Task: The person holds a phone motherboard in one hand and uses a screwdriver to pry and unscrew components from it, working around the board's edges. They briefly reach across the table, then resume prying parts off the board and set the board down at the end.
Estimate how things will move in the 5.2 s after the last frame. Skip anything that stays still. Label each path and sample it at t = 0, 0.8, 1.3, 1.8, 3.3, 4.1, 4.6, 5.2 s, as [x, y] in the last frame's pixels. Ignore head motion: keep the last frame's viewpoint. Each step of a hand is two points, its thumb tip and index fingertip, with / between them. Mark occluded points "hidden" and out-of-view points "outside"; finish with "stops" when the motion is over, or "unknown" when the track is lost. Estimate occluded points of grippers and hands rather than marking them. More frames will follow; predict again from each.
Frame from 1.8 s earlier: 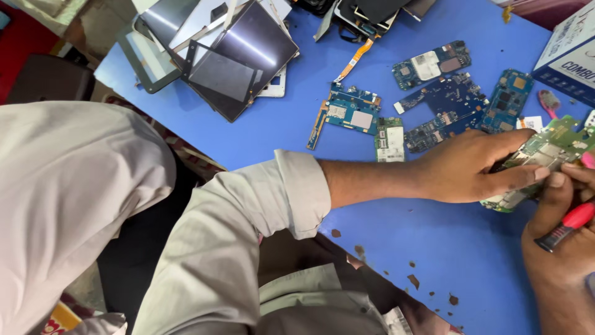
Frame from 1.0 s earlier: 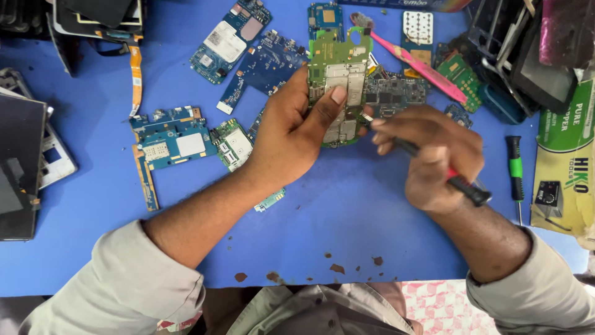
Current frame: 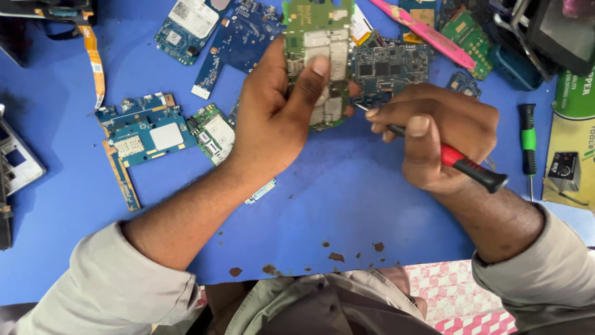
green phone motherboard with silver shields: [318, 60] [311, 62] [322, 69] [331, 77] [319, 92] [320, 95] [321, 88] [292, 51]
red and black screwdriver: [439, 151] [389, 74] [403, 63] [410, 56] stops
small thin metal blade: hidden hidden hidden [487, 174] [464, 166] [461, 168] [421, 135] [334, 61]
left hand: [319, 62]/[331, 52] [305, 50]/[318, 42] [320, 57]/[324, 62] [330, 72]/[325, 82] [314, 80]/[330, 73] [315, 84]/[331, 76] [320, 85]/[329, 73] [299, 51]/[300, 29]
right hand: [417, 109]/[384, 115] [375, 84]/[420, 91] [390, 65]/[431, 85] [505, 71]/[533, 96] [475, 181]/[484, 171] [472, 184]/[481, 180] [468, 186]/[479, 169] [352, 64]/[353, 51]

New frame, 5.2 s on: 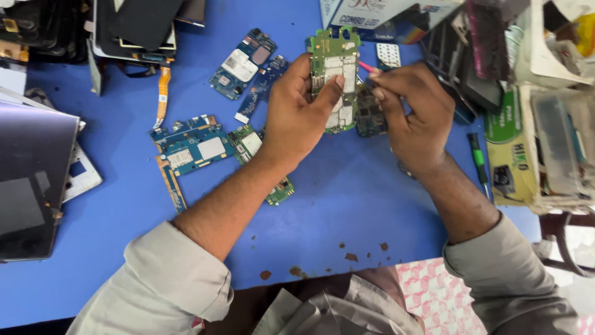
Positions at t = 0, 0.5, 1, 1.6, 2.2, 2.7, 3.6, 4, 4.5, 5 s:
green phone motherboard with silver shields: [335, 80] [343, 80] [346, 84] [346, 88] [343, 88] [343, 84] [336, 82] [340, 84] stops
small thin metal blade: [366, 85] [358, 98] [357, 107] [350, 119] [358, 107] [356, 107] [369, 90] [370, 90] stops
left hand: [341, 80]/[341, 67] [348, 83]/[346, 76] [348, 83]/[351, 82] [346, 88]/[347, 88] [345, 90]/[343, 88] [349, 84]/[345, 81] [347, 86]/[340, 81] [352, 88]/[348, 74] [351, 90]/[347, 75] [353, 90]/[352, 74]
right hand: [376, 88]/[380, 78] [375, 98]/[377, 94] [368, 99]/[371, 99] [368, 111]/[364, 110] [376, 98]/[375, 100] [378, 96]/[374, 95] [376, 92]/[384, 87] [376, 92]/[383, 87] [378, 92]/[384, 84] [381, 93]/[387, 87]

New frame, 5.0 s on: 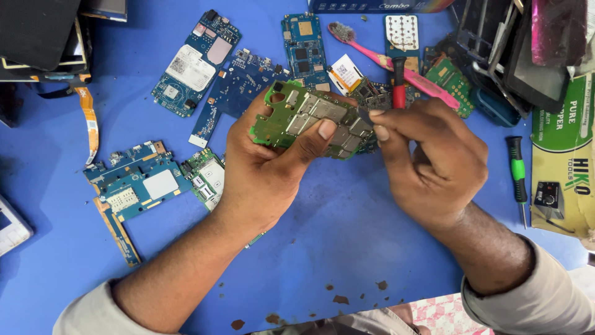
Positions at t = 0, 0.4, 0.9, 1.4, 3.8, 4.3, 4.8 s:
green phone motherboard with silver shields: [312, 120] [314, 122] [316, 123] [316, 122] hidden hidden [325, 66]

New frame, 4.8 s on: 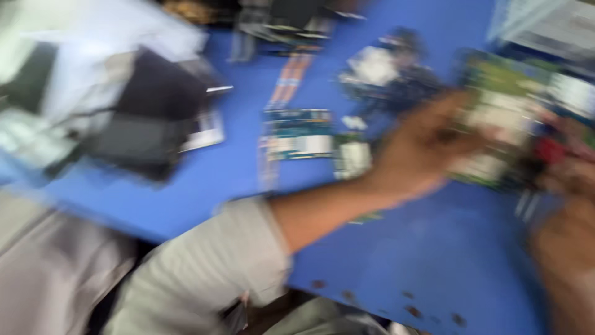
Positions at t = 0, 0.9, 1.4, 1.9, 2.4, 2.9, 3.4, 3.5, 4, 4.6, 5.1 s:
green phone motherboard with silver shields: [493, 119] [489, 144] [498, 152] [499, 152] [497, 150] [493, 149] [490, 150] [488, 148] [485, 147] stops
left hand: [499, 134]/[501, 106] [487, 157]/[485, 153] [499, 165]/[503, 152] [497, 168]/[504, 150] [496, 169]/[501, 151] [496, 166]/[499, 153] [490, 163]/[492, 150] [490, 162]/[491, 150] [488, 160]/[494, 145] [489, 159]/[493, 147] [489, 160]/[490, 150]

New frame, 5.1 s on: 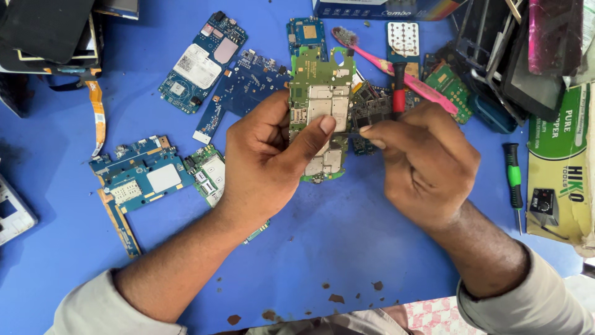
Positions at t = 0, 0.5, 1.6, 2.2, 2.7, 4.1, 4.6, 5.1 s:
left hand: [328, 122]/[328, 111] [329, 122]/[330, 111] [330, 122]/[331, 112] [329, 122]/[330, 111] [329, 122]/[328, 110] [331, 125]/[324, 91] stops

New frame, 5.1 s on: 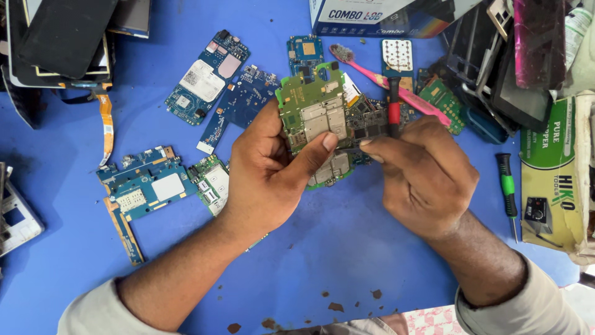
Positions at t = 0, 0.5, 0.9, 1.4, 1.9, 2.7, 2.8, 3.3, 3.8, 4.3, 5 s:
small thin metal blade: [350, 150] [353, 150] [351, 148] [348, 150] [346, 152] [345, 150] [344, 150] [342, 150] [344, 150] [353, 149] [331, 159]
left hand: [329, 139]/[324, 109] [328, 139]/[324, 115] [330, 135]/[324, 112] [327, 138]/[322, 120] [329, 138]/[324, 124] [326, 137]/[318, 126] [325, 137]/[318, 126] [322, 138]/[317, 121] [327, 137]/[321, 118] [325, 138]/[318, 120] [326, 137]/[318, 139]
right hand: [377, 143]/[372, 140] [382, 146]/[371, 142] [382, 142]/[371, 140] [387, 142]/[373, 140] [384, 145]/[373, 143] [377, 147]/[365, 146] [376, 147]/[364, 145] [367, 143]/[365, 146] [365, 142]/[369, 145] [374, 134]/[378, 143] [369, 154]/[344, 153]

